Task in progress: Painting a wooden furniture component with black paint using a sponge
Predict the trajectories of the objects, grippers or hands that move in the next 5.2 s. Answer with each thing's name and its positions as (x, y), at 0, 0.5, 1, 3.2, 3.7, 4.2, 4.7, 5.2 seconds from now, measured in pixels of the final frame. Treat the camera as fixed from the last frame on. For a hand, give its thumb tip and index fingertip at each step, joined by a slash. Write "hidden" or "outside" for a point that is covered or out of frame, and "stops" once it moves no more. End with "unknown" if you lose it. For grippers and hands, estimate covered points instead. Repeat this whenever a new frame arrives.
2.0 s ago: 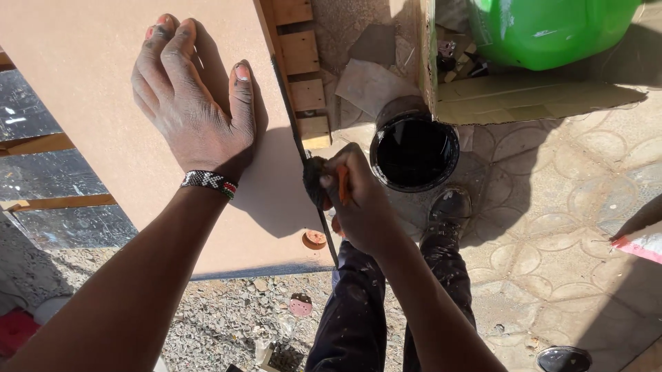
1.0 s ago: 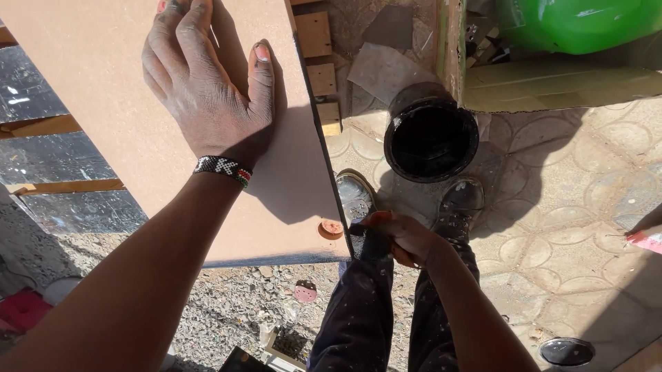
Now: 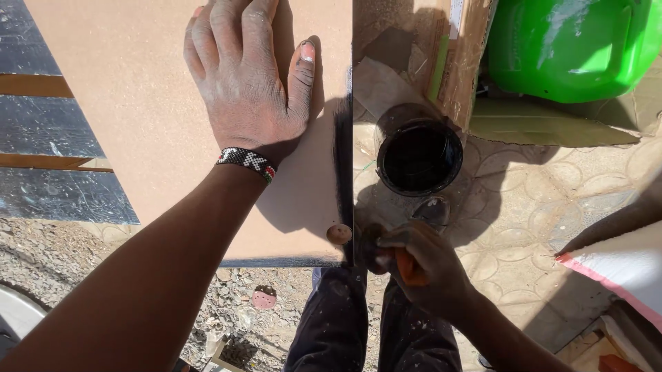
wooden cabinet door panel: (217, 112) (204, 81) (183, 44) (215, 124) (200, 62) (199, 112) (229, 133) (229, 133)
orange paint-soaked sponge pad: (385, 254) (371, 272) (364, 64) (365, 304) (412, 147) (411, 177) (412, 137) (417, 150)
left hand: (305, 41)/outside (317, 34)/outside (319, 37)/outside (294, 38)/(267, 20) outside outside (401, 222)/(391, 192) (401, 217)/(389, 192)
right hand: (384, 251)/(378, 242) (373, 282)/(372, 273) (362, 71)/(372, 70) (371, 308)/(361, 302) (422, 147)/(427, 131) (409, 177)/(413, 177) (409, 132)/(404, 150) (419, 150)/(414, 161)

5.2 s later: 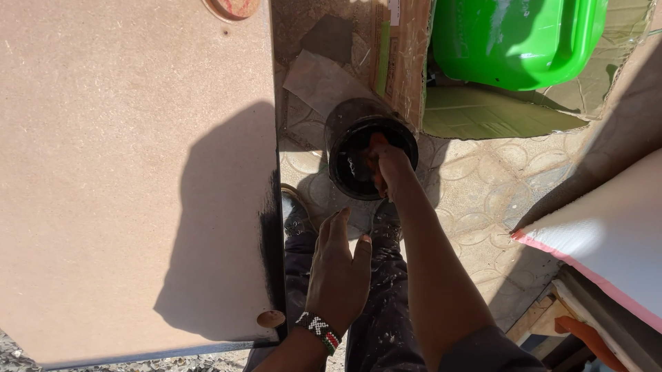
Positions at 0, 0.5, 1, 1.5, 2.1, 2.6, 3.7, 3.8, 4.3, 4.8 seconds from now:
wooden cabinet door panel: (134, 176) (134, 176) (134, 176) (74, 113) (79, 138) (86, 134) (105, 126) (106, 127) (111, 112) (101, 119)
orange paint-soaked sponge pad: (372, 153) (366, 159) (362, 190) (317, 175) (289, 175) (281, 46) (306, 186) (304, 4) (294, 270) outside
left hand: (365, 238)/(348, 209) (370, 244)/(355, 215) (255, 197)/(246, 154) outside (198, 33)/outside (186, 7)/outside outside outside outside outside
right hand: (374, 152)/(371, 165) (363, 157)/(356, 168) (372, 167)/(344, 168) (319, 190)/(317, 153) (292, 176)/(295, 175) (287, 38)/(291, 39) (305, 170)/(312, 168) outside (310, 299)/(283, 288) outside

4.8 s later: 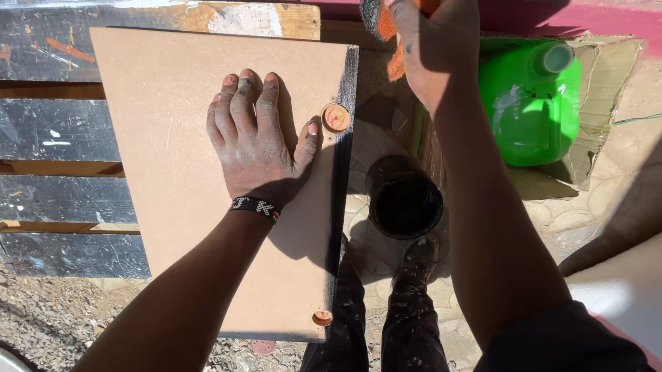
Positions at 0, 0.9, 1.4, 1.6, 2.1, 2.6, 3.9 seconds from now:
wooden cabinet door panel: (238, 170) (258, 170) (256, 173) (260, 175) (267, 169) stops
orange paint-soaked sponge pad: (386, 23) (347, 212) (348, 220) (368, 58) (347, 167) (369, 207) (387, 79)
left hand: (314, 122)/(269, 78) (302, 119)/(262, 79) (292, 127)/(253, 82) (296, 125)/(256, 83) (307, 123)/(267, 83) (314, 122)/(274, 83) (311, 119)/(267, 79)
right hand: outside/(409, 6) (346, 218)/(353, 215) (355, 221)/(356, 221) (371, 70)/(377, 46) (343, 150)/(335, 155) (357, 194)/(351, 187) (392, 75)/(396, 65)

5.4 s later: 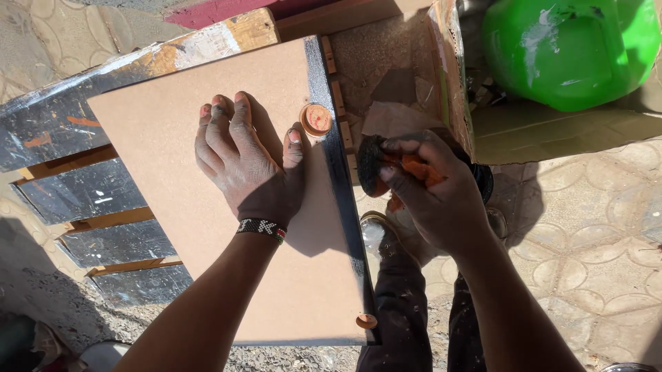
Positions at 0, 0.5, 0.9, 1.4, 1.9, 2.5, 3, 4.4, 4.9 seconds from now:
wooden cabinet door panel: (248, 191) (254, 198) (236, 189) (243, 192) (274, 195) (291, 186) (327, 155) (225, 191) (300, 220)
orange paint-soaked sponge pad: (387, 167) (381, 154) (340, 90) (379, 260) (393, 232) (370, 359) (341, 240) (496, 265) (447, 203)
left hand: (292, 130)/(238, 99) (290, 132)/(234, 99) (291, 135)/(228, 100) (275, 132)/(230, 109) (279, 157)/(240, 132) (295, 170)/(249, 144) (188, 121)/(140, 151) (330, 122)/(268, 145) (438, 294)/(437, 282)
right hand: (386, 173)/(386, 151) (381, 153)/(375, 136) (356, 96)/(356, 104) (364, 246)/(347, 252) (396, 231)/(407, 208) (373, 352)/(366, 356) (340, 230)/(350, 214) (508, 263)/(501, 246) (443, 207)/(451, 196)

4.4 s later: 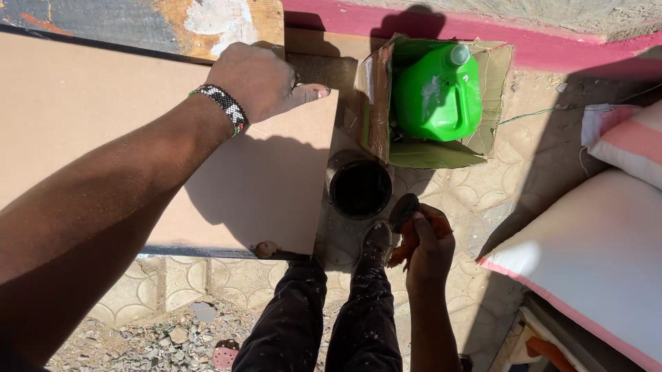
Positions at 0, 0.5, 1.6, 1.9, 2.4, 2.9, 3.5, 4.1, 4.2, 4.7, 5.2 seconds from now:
wooden cabinet door panel: (160, 155) (236, 200) (236, 200) (236, 200) (236, 200) (236, 200) (154, 140) (156, 149) (162, 147) (177, 149) (165, 157)
orange paint-soaked sponge pad: (410, 220) (366, 201) (361, 188) (361, 190) (373, 221) (348, 238) (324, 214) (326, 229) (319, 264) (326, 242) (329, 230)
left hand: (323, 92)/(261, 101) (368, 246)/(365, 241) (346, 226)/(342, 211) (338, 227)/(335, 210) (352, 264)/(358, 249) (311, 171)/(309, 150) (309, 149)/(272, 110) (305, 151)/(271, 111) stops
right hand: (418, 216)/(413, 209) (363, 202)/(369, 197) (354, 189)/(357, 195) (351, 188)/(354, 200) (375, 200)/(367, 205) (354, 234)/(348, 220) (323, 217)/(326, 211) (325, 228)/(321, 220) (317, 265)/(313, 258) (324, 245)/(326, 240) (329, 226)/(331, 227)

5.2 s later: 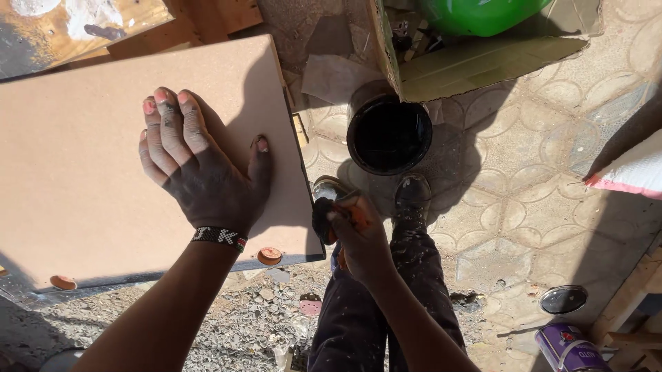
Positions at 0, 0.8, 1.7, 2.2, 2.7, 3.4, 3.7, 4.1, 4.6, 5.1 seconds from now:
wooden cabinet door panel: (155, 165) (144, 167) (141, 169) (138, 179) (142, 167) (146, 163) (140, 167) stops
orange paint-soaked sponge pad: (333, 219) (298, 71) (310, 151) (309, 126) (311, 219) (322, 187) (338, 238) (287, 30) (335, 251) outside
left hand: (261, 137)/(183, 98) (261, 136)/(184, 98) (263, 138)/(183, 99) (259, 140)/(181, 100) (244, 137)/(188, 96) (255, 135)/(184, 97) (255, 138)/(184, 98) stops
right hand: (331, 215)/(336, 214) (295, 57)/(305, 59) (310, 152)/(319, 148) (325, 139)/(315, 116) (320, 239)/(315, 230) (335, 192)/(317, 187) (336, 242)/(345, 239) (285, 24)/(298, 10) (336, 251)/(338, 244) outside

